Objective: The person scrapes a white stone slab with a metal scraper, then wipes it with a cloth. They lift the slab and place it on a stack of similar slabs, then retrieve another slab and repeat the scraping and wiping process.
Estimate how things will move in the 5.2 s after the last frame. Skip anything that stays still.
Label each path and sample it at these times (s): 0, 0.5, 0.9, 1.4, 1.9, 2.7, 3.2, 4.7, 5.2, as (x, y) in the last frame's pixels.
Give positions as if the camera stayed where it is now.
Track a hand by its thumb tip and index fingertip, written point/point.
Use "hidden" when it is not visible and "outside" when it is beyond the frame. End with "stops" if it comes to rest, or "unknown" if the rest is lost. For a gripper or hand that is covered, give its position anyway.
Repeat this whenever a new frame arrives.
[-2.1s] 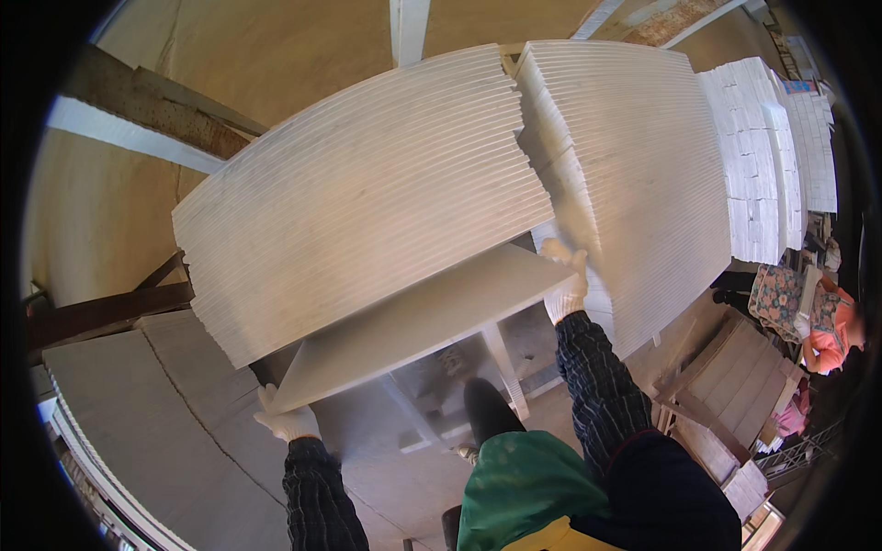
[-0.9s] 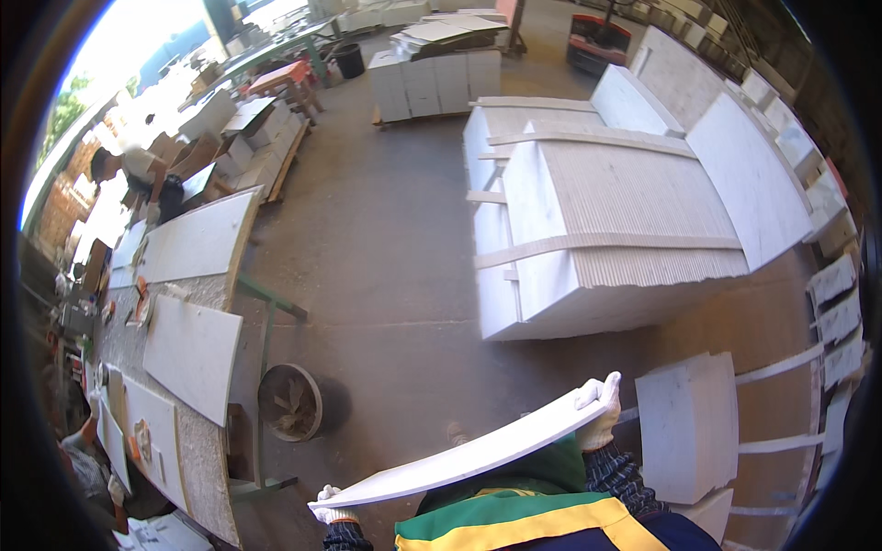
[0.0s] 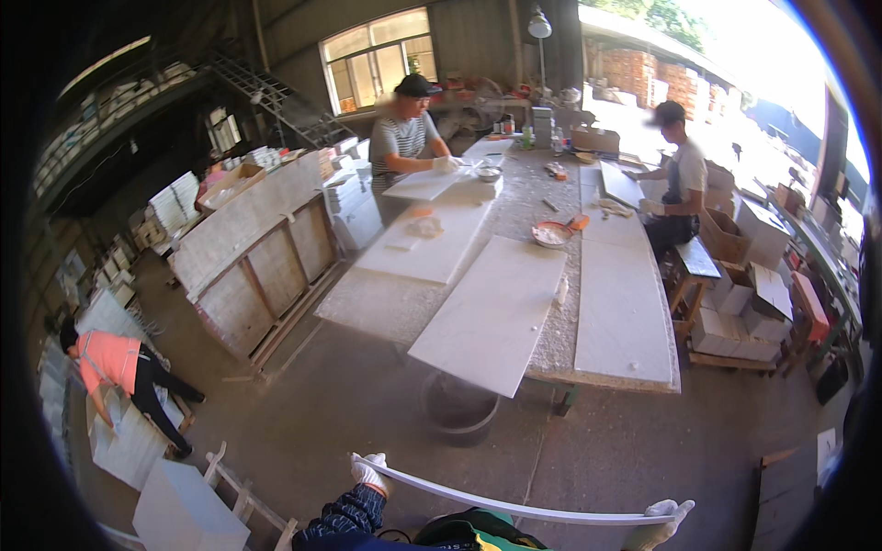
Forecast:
white rectangular stone slab: (510, 510) (623, 468) (695, 434) (707, 374) (685, 310) (630, 299) (630, 295) (626, 300) (618, 294)
left hand: (355, 452)/(367, 456) (443, 476)/(466, 470) (552, 496)/(578, 487) (596, 505)/(604, 487) (682, 409)/(671, 416) (601, 353)/(589, 365) (613, 337)/(600, 348) (647, 411)/(636, 425) (650, 430)/(631, 446)
right hand: (689, 505)/(660, 513) (764, 416)/(745, 423) (776, 361)/(764, 371) (750, 281)/(741, 296) (668, 235)/(660, 249) (615, 236)/(611, 228) (648, 285)/(638, 276) (650, 273)/(648, 276) (650, 269)/(647, 276)

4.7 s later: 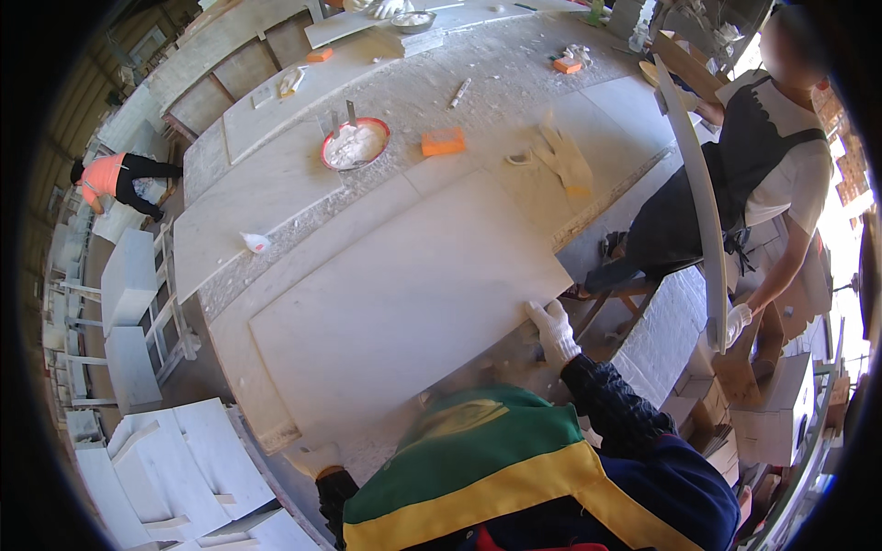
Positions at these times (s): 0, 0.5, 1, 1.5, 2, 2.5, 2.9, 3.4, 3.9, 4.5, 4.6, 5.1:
white rectangular stone slab: (411, 310) (395, 293) stops
left hand: (308, 428)/(292, 424) (271, 439)/(275, 429) (255, 433)/(253, 422) (283, 392)/(277, 380) (279, 392)/(276, 381) (277, 393)/(274, 382) (277, 394)/(275, 383) (279, 396)/(277, 387) (285, 408)/(282, 397) stops
right hand: (523, 308)/(527, 307) (517, 305)/(515, 307) (391, 421)/(395, 414) (394, 420)/(396, 405) (411, 384)/(417, 366) (471, 308)/(485, 287) (454, 298)/(463, 287) (453, 289)/(464, 279) (344, 387)/(360, 371) (353, 426)/(354, 403) (356, 428)/(357, 405) (351, 439)/(357, 420)

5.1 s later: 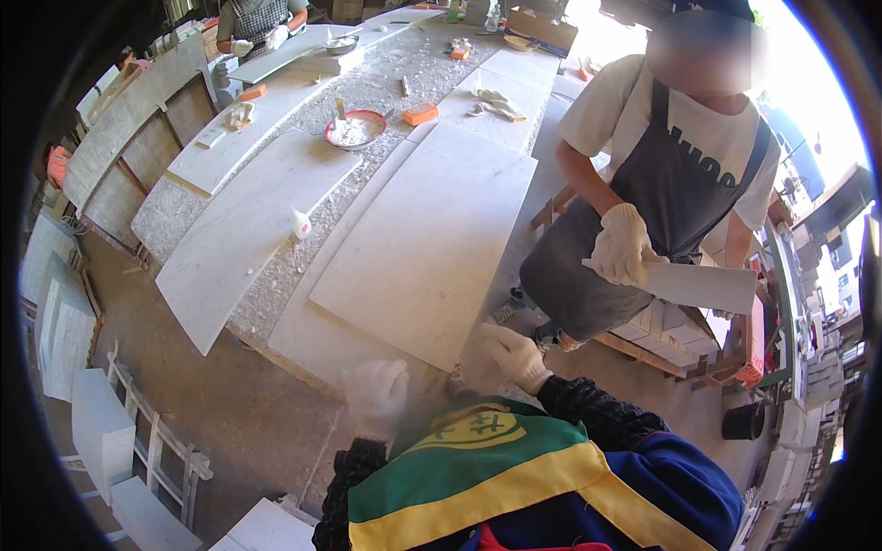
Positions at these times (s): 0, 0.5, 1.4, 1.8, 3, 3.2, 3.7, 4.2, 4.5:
loose white work glove with yellow cuff: (499, 103) (499, 103) (499, 103) (499, 103) (498, 103) (522, 93) (494, 165) (450, 135) (427, 172)
left hand: (404, 375)/(401, 367) (403, 378)/(401, 368) (404, 375)/(401, 363) (408, 376)/(402, 360) (386, 401)/(380, 402) (388, 391)/(380, 394) (385, 381)/(377, 384) (390, 375)/(384, 378) (396, 363)/(389, 365)
right hand: (487, 352)/(481, 332) (511, 238)/(511, 235) (512, 331)/(510, 328) (511, 338)/(510, 335) (505, 116)/(510, 119) (531, 97)/(529, 98) (506, 173)/(492, 153) (440, 150)/(428, 136) (415, 189)/(402, 167)

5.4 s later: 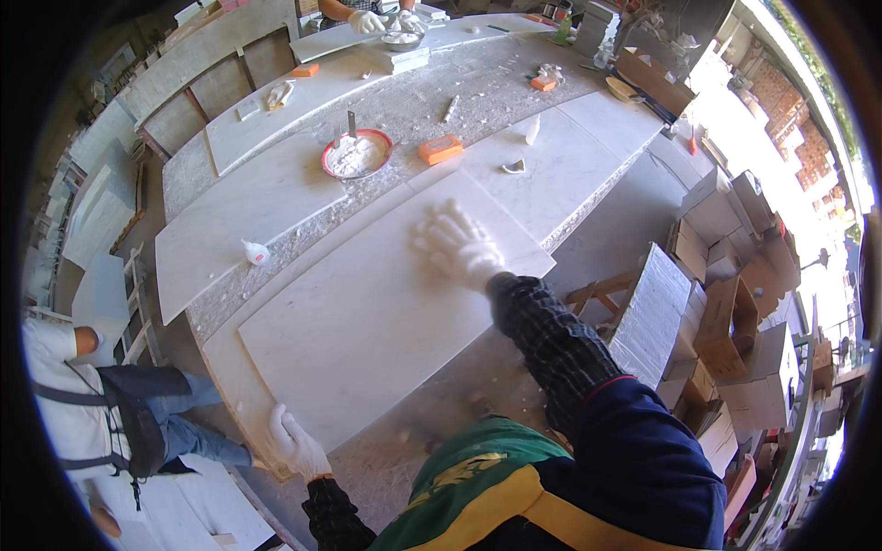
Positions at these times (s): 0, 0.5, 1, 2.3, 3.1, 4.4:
loose white work glove with yellow cuff: (444, 241) (528, 262) (297, 438) (351, 418) (582, 175) (546, 159)
left hand: (284, 417)/(280, 409) (310, 445)/(304, 436) (303, 502)/(288, 491) (317, 520)/(316, 511) (297, 441)/(292, 430) (331, 284)/(322, 272)
right hand: (433, 260)/(419, 232) (511, 270)/(511, 235) (314, 452)/(286, 432) (373, 423)/(345, 419) (586, 182)/(576, 169) (573, 299)/(575, 279)

